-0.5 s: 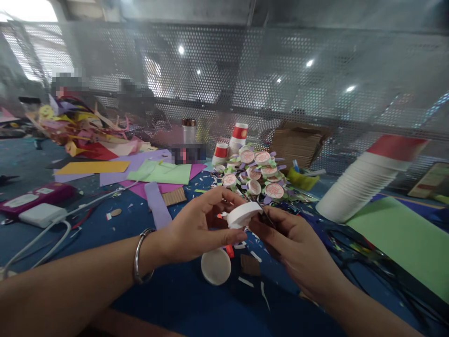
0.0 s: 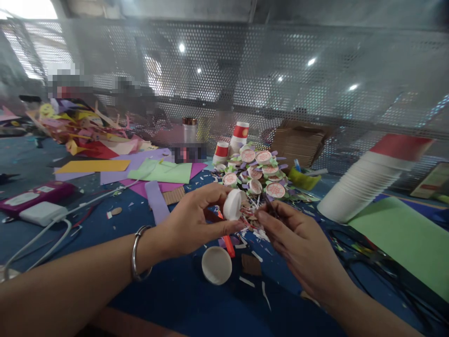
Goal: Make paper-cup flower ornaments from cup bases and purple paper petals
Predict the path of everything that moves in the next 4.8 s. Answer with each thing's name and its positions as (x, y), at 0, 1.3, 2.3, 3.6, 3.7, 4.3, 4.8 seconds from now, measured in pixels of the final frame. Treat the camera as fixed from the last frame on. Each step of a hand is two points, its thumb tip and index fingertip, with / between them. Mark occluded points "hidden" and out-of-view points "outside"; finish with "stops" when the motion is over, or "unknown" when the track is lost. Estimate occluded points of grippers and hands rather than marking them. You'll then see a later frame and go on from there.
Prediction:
white paper cup base: (234, 206) (228, 214) (230, 217) (233, 229) (232, 234) (230, 241) (226, 260)
small metal scissors: (269, 211) (242, 232) (246, 229) (254, 231) (254, 231) (255, 231) (258, 244)
left hand: (245, 228)/(237, 216) (236, 235)/(227, 219) (231, 235)/(240, 208) (246, 235)/(235, 249) (248, 238)/(234, 253) (236, 241)/(234, 250) (246, 273)/(244, 269)
right hand: (256, 211)/(254, 218) (239, 233)/(251, 256) (243, 230)/(253, 253) (242, 237)/(245, 237) (242, 239)/(244, 240) (242, 234)/(247, 239) (238, 257)/(249, 262)

